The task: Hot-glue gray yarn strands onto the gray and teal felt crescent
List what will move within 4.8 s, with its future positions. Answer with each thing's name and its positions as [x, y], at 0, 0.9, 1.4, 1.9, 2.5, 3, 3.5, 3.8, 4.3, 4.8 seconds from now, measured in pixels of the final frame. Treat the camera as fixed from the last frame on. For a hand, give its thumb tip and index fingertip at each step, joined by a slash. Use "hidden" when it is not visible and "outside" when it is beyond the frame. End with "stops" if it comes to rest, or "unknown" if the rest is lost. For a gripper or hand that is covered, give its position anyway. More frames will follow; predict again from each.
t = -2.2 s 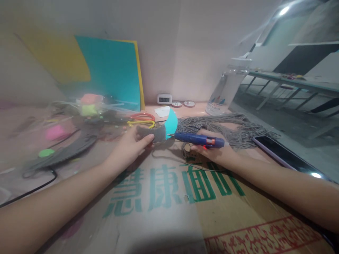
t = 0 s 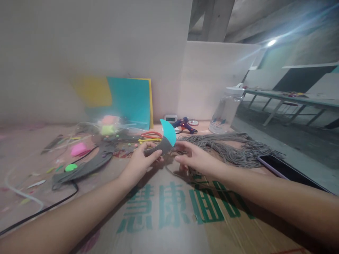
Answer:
gray and teal felt crescent: [165, 144] [170, 152] [161, 144] [166, 152] [173, 162] [173, 164] [176, 168] [177, 169] [177, 166] [171, 153]
gray yarn strand: [180, 174] [187, 153] [172, 158] [175, 156] [185, 150] [186, 148] [190, 149] [190, 148] [181, 150] [186, 149]
left hand: [164, 150]/[156, 150] [166, 155]/[164, 155] [158, 148]/[155, 157] [161, 154]/[156, 156] [169, 163]/[165, 162] [170, 163]/[164, 165] [172, 165]/[166, 167] [172, 166]/[165, 169] [171, 167]/[165, 170] [168, 157]/[164, 160]
right hand: [173, 158]/[171, 145] [186, 138]/[183, 148] [172, 163]/[169, 162] [176, 158]/[172, 160] [190, 147]/[187, 149] [190, 143]/[189, 146] [194, 144]/[193, 149] [192, 145]/[194, 147] [181, 151]/[182, 151] [183, 140]/[184, 150]

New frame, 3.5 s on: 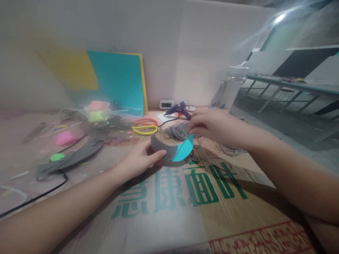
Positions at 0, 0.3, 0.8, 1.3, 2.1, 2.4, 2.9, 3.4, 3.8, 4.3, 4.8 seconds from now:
gray and teal felt crescent: [172, 154] [173, 155] [174, 152] [166, 139] [167, 140] [167, 141] [167, 144] [163, 137] [162, 136] [159, 135] [160, 132]
gray yarn strand: [187, 135] [187, 133] [178, 135] [183, 134] [184, 145] [185, 148] [184, 152] [174, 140] [173, 141] [173, 143] [174, 139]
left hand: [168, 151]/[162, 153] [167, 153]/[161, 156] [167, 153]/[160, 156] [163, 143]/[160, 146] [163, 141]/[159, 141] [159, 137]/[157, 143] [163, 145]/[164, 148] [159, 138]/[158, 141] [159, 137]/[158, 137] [158, 136]/[156, 140] [160, 139]/[157, 139]
right hand: [191, 129]/[190, 134] [189, 130]/[191, 133] [177, 136]/[178, 137] [179, 124]/[181, 135] [175, 132]/[181, 142] [175, 133]/[180, 142] [174, 136]/[179, 146] [175, 136]/[176, 140] [177, 139]/[174, 137] [181, 140]/[177, 139] [179, 143]/[175, 142]

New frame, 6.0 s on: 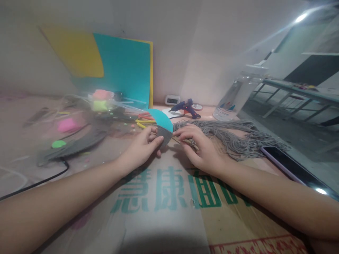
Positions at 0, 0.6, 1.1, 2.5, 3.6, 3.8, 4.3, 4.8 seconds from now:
gray and teal felt crescent: [165, 130] [166, 129] [167, 130] [167, 130] [166, 130] [169, 134] [172, 138] [175, 139]
left hand: [165, 138]/[161, 136] [165, 137]/[162, 136] [166, 138]/[163, 136] [166, 138]/[163, 137] [167, 138]/[163, 137] [170, 142]/[162, 143] [164, 140]/[166, 117] [167, 146]/[170, 138]
right hand: [184, 144]/[180, 143] [182, 141]/[176, 135] [181, 142]/[175, 136] [186, 142]/[183, 143] [181, 139]/[178, 137] [174, 143]/[175, 147] [178, 140]/[182, 146] [182, 135]/[177, 137]

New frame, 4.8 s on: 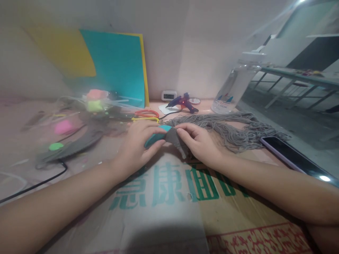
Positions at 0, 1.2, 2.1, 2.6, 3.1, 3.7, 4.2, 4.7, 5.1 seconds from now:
gray and teal felt crescent: [171, 135] [167, 138] [166, 144] [165, 144] [166, 145] [164, 148] [167, 142] [166, 132] [169, 132]
gray yarn strand: [176, 129] [171, 134] [171, 132] [170, 134] [170, 134] [169, 138] [171, 132] [183, 139] [185, 146]
left hand: [163, 142]/[165, 134] [162, 139]/[162, 140] [164, 140]/[162, 140] [163, 141]/[163, 139] [162, 138]/[160, 136] [162, 141]/[160, 145] [162, 136]/[160, 143] [163, 136]/[158, 140] [167, 141]/[160, 147]
right hand: [177, 130]/[172, 133] [174, 135]/[171, 136] [176, 131]/[172, 132] [175, 134]/[172, 135] [175, 134]/[171, 135] [172, 139]/[168, 140] [175, 131]/[172, 133] [181, 120]/[185, 131] [174, 130]/[179, 138]

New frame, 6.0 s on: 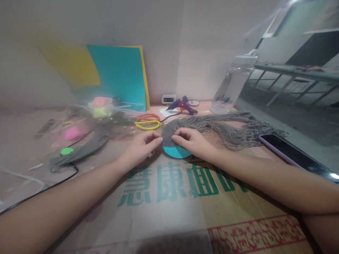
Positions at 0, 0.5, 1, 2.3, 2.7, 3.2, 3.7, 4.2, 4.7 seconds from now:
gray and teal felt crescent: [169, 140] [171, 136] [166, 132] [167, 134] [168, 132] [168, 132] [160, 129] [156, 129] [155, 129]
left hand: [164, 139]/[161, 142] [167, 142]/[163, 146] [161, 135]/[158, 140] [166, 140]/[165, 139] [158, 129]/[157, 134] [162, 133]/[163, 133] [162, 136]/[159, 139] [160, 135]/[156, 137] [160, 133]/[159, 135]
right hand: [171, 137]/[176, 142] [173, 132]/[180, 140] [172, 137]/[171, 135] [171, 141]/[174, 145] [173, 137]/[176, 141] [172, 139]/[175, 142] [174, 133]/[176, 134] [181, 124]/[180, 125] [181, 127]/[183, 124]

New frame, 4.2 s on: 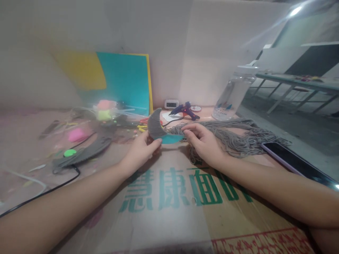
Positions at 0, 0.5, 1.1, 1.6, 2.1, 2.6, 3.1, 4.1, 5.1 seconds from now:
blue hot glue gun: [184, 109] [184, 109] [184, 109] [184, 109] [184, 109] [184, 109] [184, 109] [208, 131] [199, 141]
gray and teal felt crescent: [159, 133] [158, 133] [164, 137] [167, 137] [168, 140] [167, 143] [167, 143] [163, 138] [165, 139]
gray yarn strand: [179, 136] [177, 141] [175, 142] [178, 138] [178, 139] [177, 140] [179, 139] [175, 144] [176, 145]
left hand: [164, 139]/[159, 141] [164, 137]/[162, 139] [164, 139]/[159, 145] [172, 146]/[167, 135] [161, 131]/[161, 130] [166, 142]/[164, 147] [166, 143]/[163, 144] [163, 140]/[164, 138] [163, 140]/[163, 138]
right hand: [185, 130]/[183, 130] [184, 132]/[187, 130] [179, 135]/[183, 141] [178, 136]/[181, 146] [180, 136]/[181, 142] [184, 128]/[187, 138] [188, 116]/[188, 111] [198, 139]/[197, 139] [192, 148]/[200, 148]

